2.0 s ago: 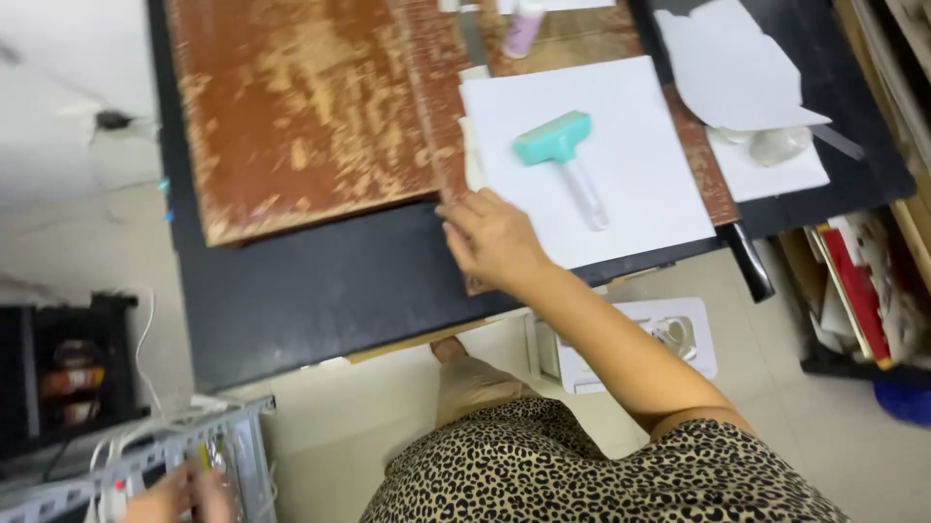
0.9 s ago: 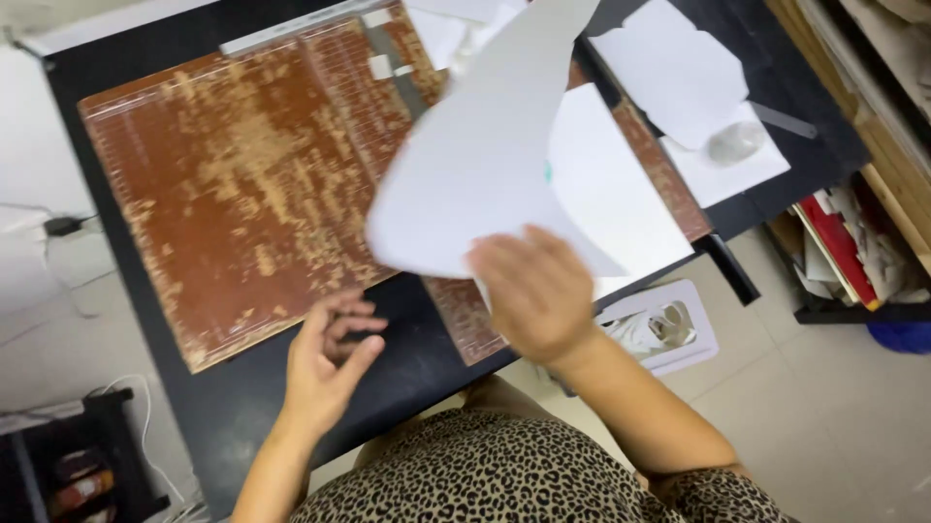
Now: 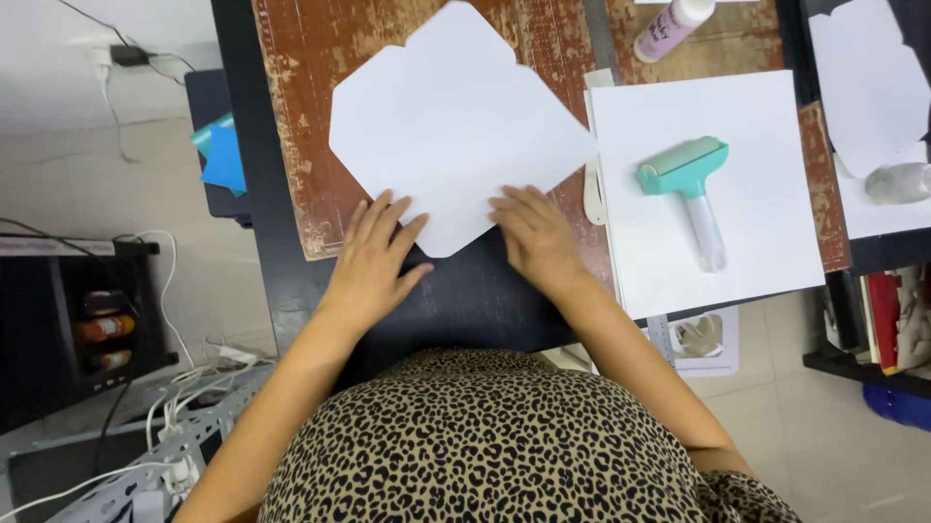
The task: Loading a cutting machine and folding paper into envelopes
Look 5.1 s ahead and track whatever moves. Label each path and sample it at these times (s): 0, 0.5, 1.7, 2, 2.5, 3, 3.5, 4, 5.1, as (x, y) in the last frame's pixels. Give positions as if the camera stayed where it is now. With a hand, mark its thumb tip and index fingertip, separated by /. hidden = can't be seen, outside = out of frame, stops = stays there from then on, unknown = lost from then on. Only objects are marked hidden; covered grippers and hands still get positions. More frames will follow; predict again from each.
white paper envelope blank: (454, 134) (455, 124) (450, 120) (466, 129) (487, 134) (496, 123) (502, 109) (493, 116) (436, 115)
left hand: (429, 268)/(425, 219) (437, 242)/(443, 228) (403, 165)/(394, 127) (467, 189)/(460, 138) (489, 184)/(487, 160) (493, 182)/(489, 169) (496, 174)/(493, 167) (482, 178)/(481, 166) (417, 207)/(399, 224)
right hand: (500, 220)/(493, 219) (502, 229)/(499, 212) (500, 186)/(504, 139) (502, 186)/(508, 141) (511, 179)/(513, 161) (510, 173)/(513, 174) (499, 167)/(504, 166) (494, 162)/(499, 165) (524, 154)/(519, 151)

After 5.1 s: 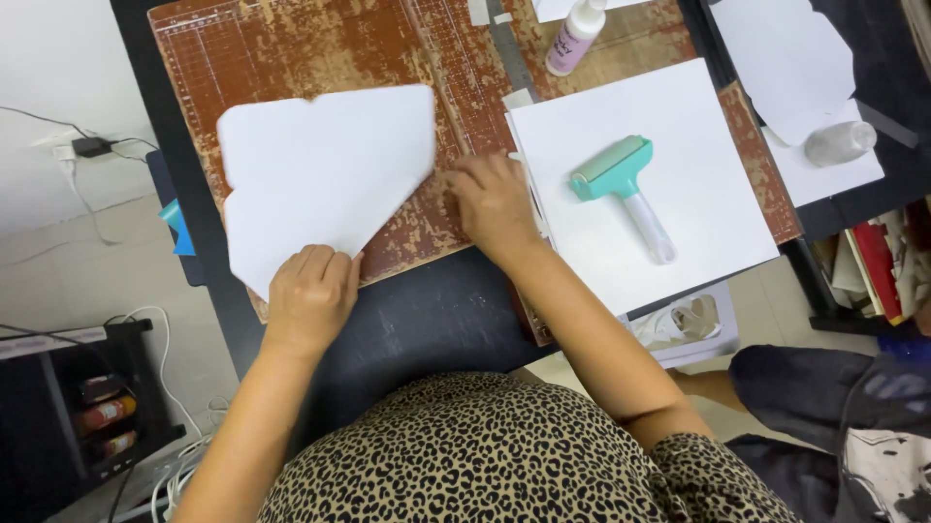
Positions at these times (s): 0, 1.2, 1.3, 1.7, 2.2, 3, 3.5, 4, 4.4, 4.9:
white paper envelope blank: (320, 177) (291, 186) (294, 184) (321, 186) (291, 195) (317, 204) (314, 189) (316, 181) (311, 181) (305, 184)
cream bone folder: (529, 196) (392, 202) (397, 229) (469, 187) (444, 211) stops
left hand: (354, 253)/(340, 272) (390, 202)/(380, 160) (391, 203)/(381, 159) (233, 193)/(187, 181) (331, 295)/(315, 300) (313, 258)/(297, 236) (345, 241)/(336, 209) (369, 225)/(366, 211) (371, 220)/(367, 217) (309, 236)/(305, 231)
right hand: (450, 183)/(446, 182) (430, 234)/(406, 205) (438, 260)/(414, 229) (500, 206)/(487, 178) (354, 277)/(338, 268) (390, 239)/(379, 214) (384, 224)/(373, 200) (386, 214)/(385, 209) (381, 215)/(384, 215) (382, 198)/(382, 194)

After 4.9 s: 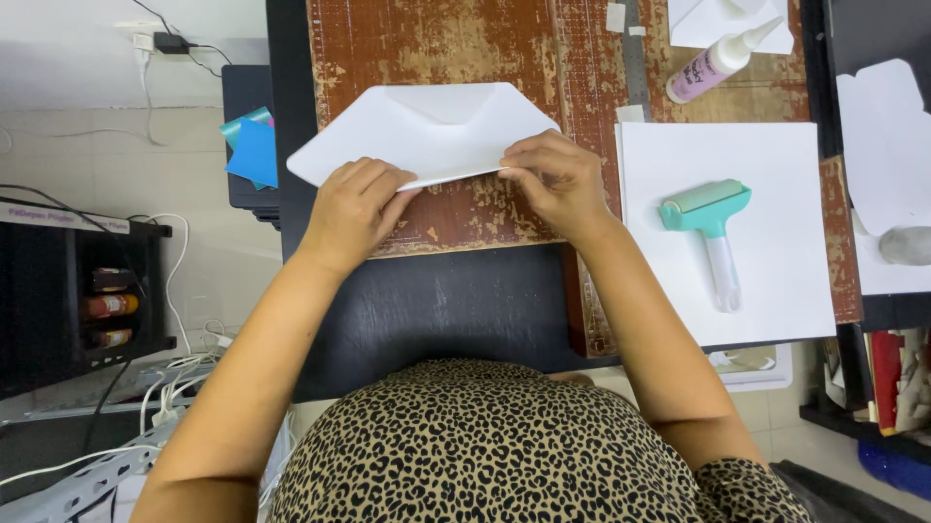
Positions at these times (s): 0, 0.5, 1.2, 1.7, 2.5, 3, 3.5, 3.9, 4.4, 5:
white paper envelope blank: (429, 135) (429, 141) (408, 136) (411, 124) (412, 124) (411, 130) (411, 131) (409, 130) (425, 153) (414, 170)
cream bone folder: (588, 197) (588, 197) (588, 197) (590, 165) (500, 131) (492, 197) (494, 190) (501, 93) (574, 98) (582, 85)
left hand: (414, 186)/(410, 181) (432, 183)/(428, 172) (432, 213)/(430, 208) (480, 178)/(477, 167) (473, 175)/(480, 132) (468, 176)/(479, 133) (465, 173)/(473, 131) (460, 171)/(466, 147) (463, 280)/(444, 241) (475, 254)/(478, 233)
right hand: (498, 169)/(499, 165) (448, 173)/(450, 171) (471, 176)/(471, 180) (579, 204)/(584, 173) (505, 176)/(501, 139) (490, 243)/(488, 203) (492, 230)/(485, 192) (501, 120)/(504, 85) (585, 143)/(570, 100) (510, 197)/(516, 162)

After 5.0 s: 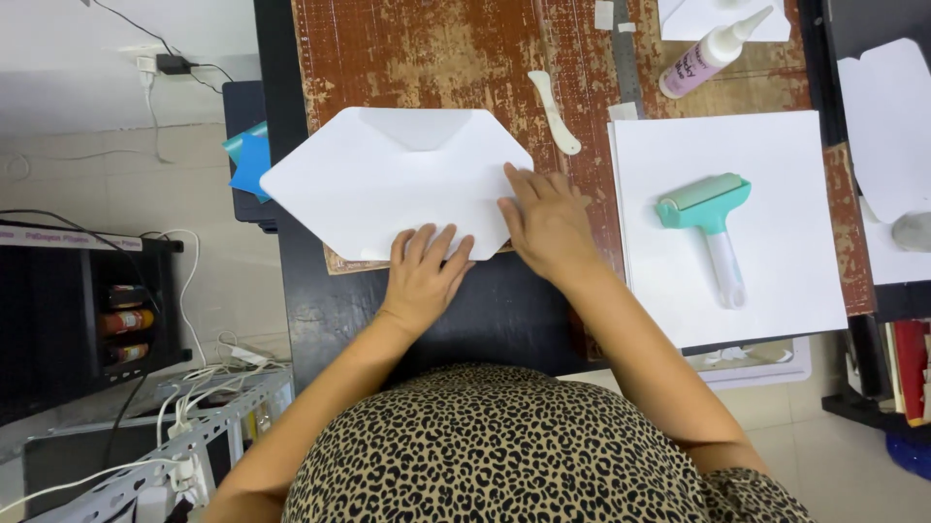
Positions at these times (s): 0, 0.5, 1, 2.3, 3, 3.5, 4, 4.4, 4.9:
white paper envelope blank: (404, 182) (409, 186) (401, 173) (411, 133) (414, 129) (447, 126) (440, 122) (450, 130) (432, 151)
left hand: (471, 262)/(471, 241) (389, 268)/(393, 260) (393, 266)/(375, 271) (482, 152)/(467, 98) (483, 152)/(477, 143) (469, 156)/(466, 132) (487, 152)/(477, 148) (431, 172)/(424, 139) (440, 174)/(432, 149)
right hand: (502, 203)/(506, 168) (499, 279)/(494, 196) (494, 217)/(483, 212) (494, 134)/(523, 117) (487, 151)/(495, 136) (515, 134)/(514, 125) (501, 141)/(501, 142) (541, 114)/(538, 120) (457, 179)/(456, 155)

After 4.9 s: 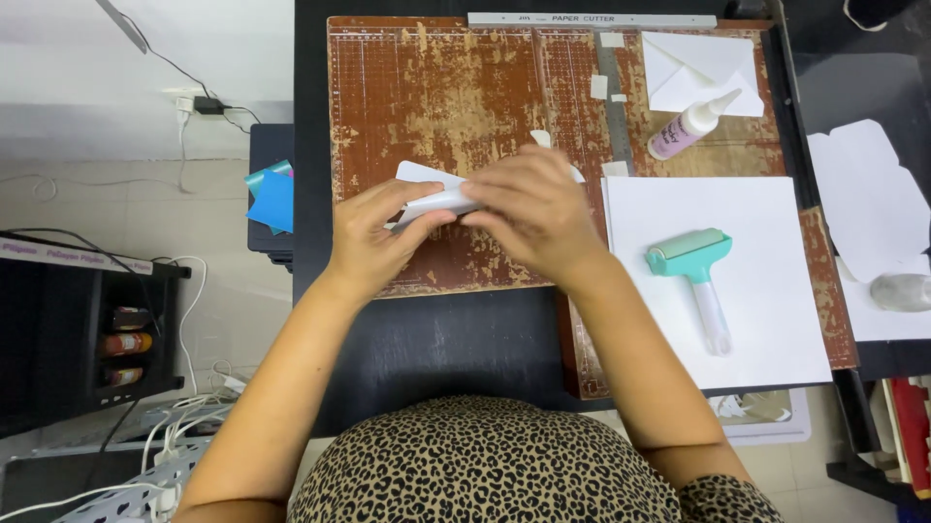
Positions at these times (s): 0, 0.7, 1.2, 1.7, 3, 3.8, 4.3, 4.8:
white paper envelope blank: (444, 193) (443, 220) (448, 209) (445, 199) (399, 189) stops
cream bone folder: (545, 142) (545, 142) (545, 142) (545, 142) (545, 142) (479, 138) (483, 180) (485, 264)
left hand: (449, 213)/(444, 191) (452, 216)/(454, 212) (429, 211)/(426, 217) (443, 221)/(440, 219) (487, 233)/(481, 188) (487, 216)/(484, 171) (476, 213)/(476, 165) (480, 207)/(478, 163)
right hand: (464, 218)/(465, 197) (462, 206)/(457, 207) (483, 207)/(476, 200) (481, 206)/(481, 202) (487, 203)/(482, 177) (492, 174)/(490, 143) (490, 217)/(491, 182) (493, 305)/(492, 264)

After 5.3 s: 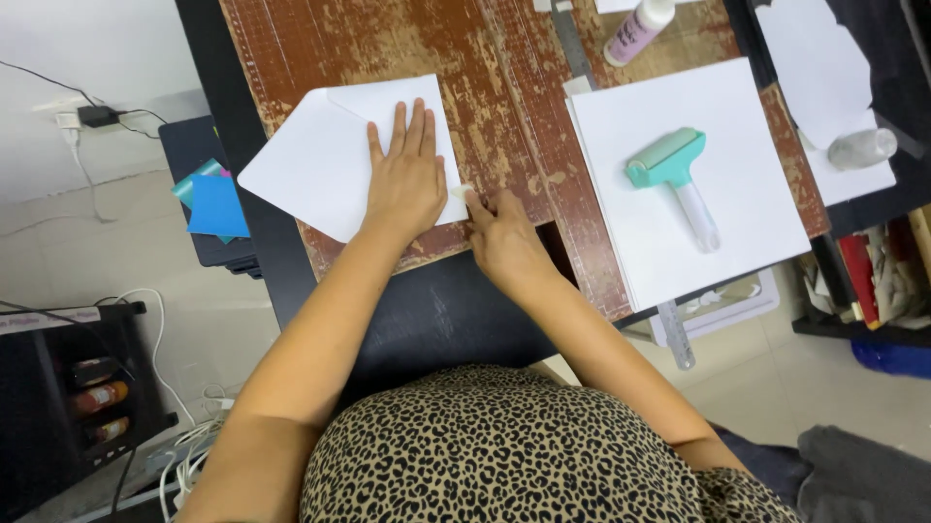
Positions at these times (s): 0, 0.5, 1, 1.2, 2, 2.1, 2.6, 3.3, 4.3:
white paper envelope blank: (359, 157) (353, 162) (397, 182) (410, 191) (410, 246) (422, 253) (436, 249) (443, 270) (449, 162)
cream bone folder: (465, 193) (437, 75) (509, 115) (509, 115) (509, 115) (509, 115) (509, 115) (509, 115) hidden
left hand: (441, 158)/(429, 110) (442, 162)/(429, 121) (415, 158)/(382, 113) (418, 210)/(369, 154) (468, 270)/(433, 151) (466, 262)/(431, 177) (469, 236)/(441, 211) (467, 241)/(459, 214) (391, 191)/(390, 186)
right hand: (477, 228)/(468, 192) (450, 106)/(441, 74) (434, 296)/(412, 229) (459, 255)/(446, 244) (461, 207)/(460, 174) (460, 234)/(466, 190) (473, 209)/(486, 170) (478, 207)/(478, 193) (524, 157)/(529, 126)

